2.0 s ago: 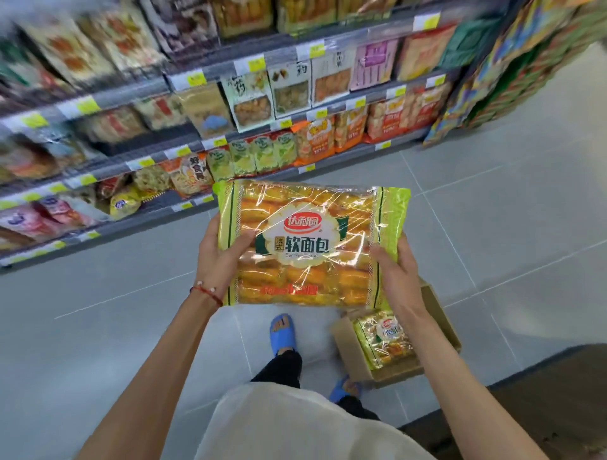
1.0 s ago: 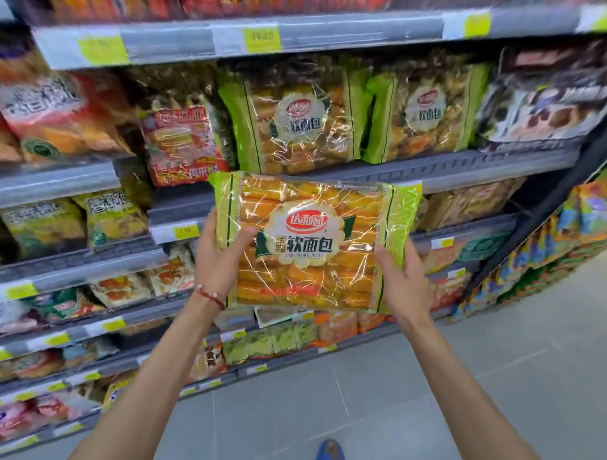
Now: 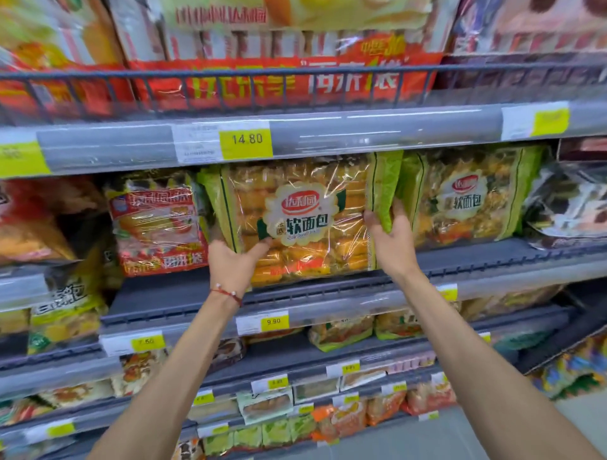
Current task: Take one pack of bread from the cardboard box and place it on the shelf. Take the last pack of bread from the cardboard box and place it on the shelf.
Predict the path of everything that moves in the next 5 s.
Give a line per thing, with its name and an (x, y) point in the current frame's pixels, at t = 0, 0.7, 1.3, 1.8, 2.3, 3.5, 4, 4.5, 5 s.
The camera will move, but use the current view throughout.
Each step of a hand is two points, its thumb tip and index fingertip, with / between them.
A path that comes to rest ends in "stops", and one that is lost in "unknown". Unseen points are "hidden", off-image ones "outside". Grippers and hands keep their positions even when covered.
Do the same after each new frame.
large green-edged bread pack: (302, 218) (310, 227) (298, 229) stops
left hand: (271, 239)/(249, 234) (283, 245)/(242, 222) (314, 378)/(314, 352) outside outside unknown
right hand: (369, 206)/(395, 191) (380, 219)/(400, 214) (364, 368)/(362, 350) outside unknown

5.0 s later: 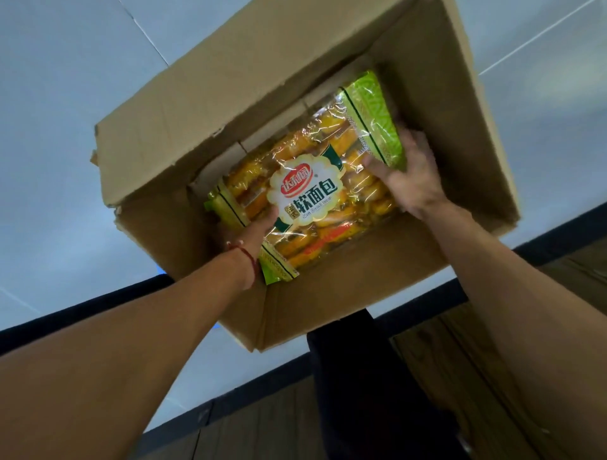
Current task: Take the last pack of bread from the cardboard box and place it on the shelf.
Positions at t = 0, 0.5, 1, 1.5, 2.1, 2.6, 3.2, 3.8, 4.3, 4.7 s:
large green-edged bread pack: (305, 185) (300, 202) (162, 398) hidden hidden hidden hidden hidden hidden hidden
left hand: (278, 214)/(278, 228) (239, 224)/(196, 225) unknown
right hand: (364, 154)/(386, 128) (378, 180)/(400, 156) unknown

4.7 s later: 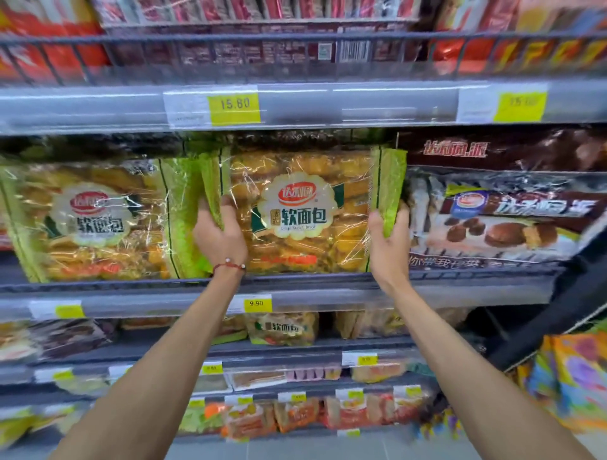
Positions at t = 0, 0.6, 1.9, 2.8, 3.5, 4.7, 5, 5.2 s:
large green-edged bread pack: (100, 220) (100, 220) (100, 220) (100, 220) (100, 220) (152, 223) (164, 224) (169, 219)
left hand: (220, 198)/(213, 203) (223, 205)/(215, 206) (254, 214)/(216, 184) (294, 248)/(222, 190) (208, 241)/(200, 210) (27, 179)/(6, 160) (40, 217)/(6, 204) (56, 206)/(12, 191)
right hand: (375, 213)/(389, 201) (359, 219)/(389, 211) (348, 215)/(393, 180) (320, 257)/(383, 193) (245, 258)/(257, 229) (140, 202)/(161, 160) (133, 243)/(190, 207) (134, 236)/(195, 198)

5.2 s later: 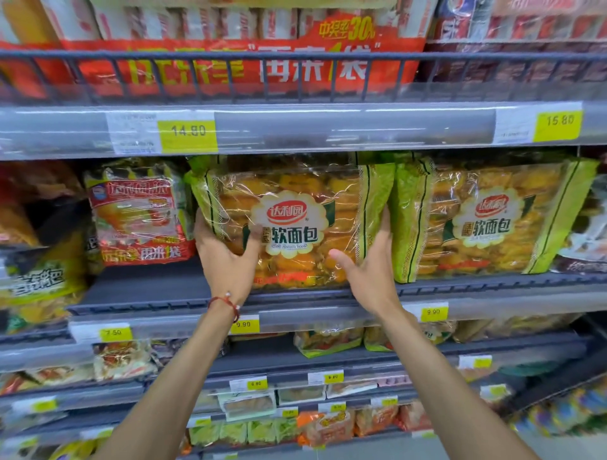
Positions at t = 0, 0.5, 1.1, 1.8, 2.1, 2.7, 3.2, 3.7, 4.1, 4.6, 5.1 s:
large green-edged bread pack: (289, 228) (289, 225) (261, 230) (248, 235) (245, 230) (243, 209) stops
large green-edged bread pack: (490, 218) (490, 218) (475, 220) (461, 222) (449, 221) (435, 204) stops
small green-label bread bag: (422, 335) (422, 335) (422, 335) (422, 335) (422, 335) (422, 335) (422, 335) (420, 332) (419, 332) (416, 324) (420, 327)
left hand: (259, 220)/(201, 204) (259, 227)/(193, 214) (334, 246)/(323, 256) (343, 269)/(331, 267) (333, 320)/(333, 316) (397, 338)/(396, 321) (391, 363)/(392, 347) (394, 328)/(382, 309) (388, 315)/(384, 308) (392, 333)/(371, 305) (377, 349)/(370, 327)
right hand: (328, 248)/(385, 209) (348, 246)/(389, 215) (474, 213)/(512, 203) (467, 199)/(502, 196) (464, 213)/(501, 205) (467, 356)/(457, 345) (457, 368)/(450, 358) (448, 329)/(452, 313) (450, 322)/(445, 332) (430, 335)/(440, 320) (427, 373)/(433, 355)

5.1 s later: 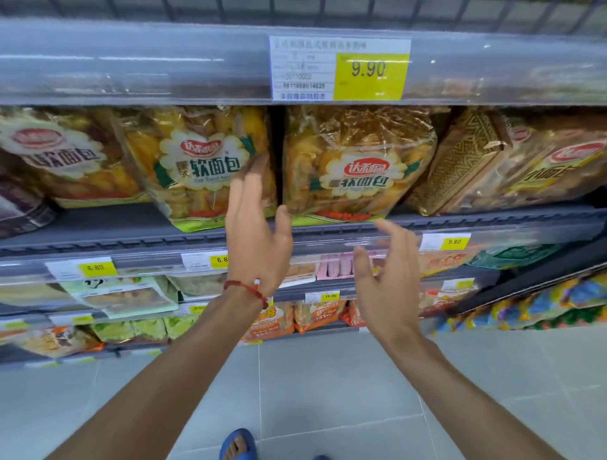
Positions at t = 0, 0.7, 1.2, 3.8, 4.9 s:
small green-label bread bag: (199, 166) (178, 167) (167, 169) (214, 152) (189, 159)
small brown-label bread bag: (62, 156) (62, 156) (62, 156) (62, 156) (51, 145)
left hand: (279, 205)/(266, 165) (127, 126)/(112, 117) (109, 134)/(104, 115) (239, 143)/(155, 128) (30, 187)/outside
right hand: (363, 247)/(378, 219) (231, 137)/(251, 122) (251, 145)/(250, 140) (350, 167)/(396, 173) (72, 148)/(133, 119)

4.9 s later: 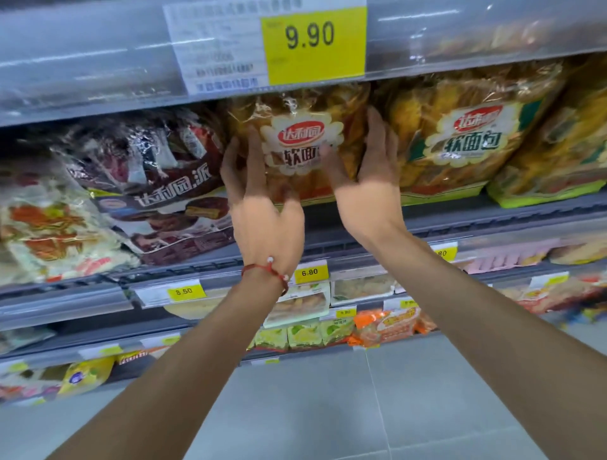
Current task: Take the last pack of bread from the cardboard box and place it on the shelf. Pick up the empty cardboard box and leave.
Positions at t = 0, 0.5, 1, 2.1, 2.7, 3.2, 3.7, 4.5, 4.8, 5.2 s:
small brown-label bread bag: (302, 145) (299, 146) (300, 150) (299, 141) (296, 160) (296, 160) (296, 160) hidden hidden hidden
left hand: (283, 191)/(254, 129) (287, 162)/(256, 104) (289, 208)/(265, 118) (275, 214)/(272, 127) (315, 305)/(321, 238) unknown
right hand: (323, 146)/(370, 110) (324, 99)/(358, 102) (335, 195)/(341, 121) (343, 194)/(335, 111) (386, 310)/(367, 260) unknown

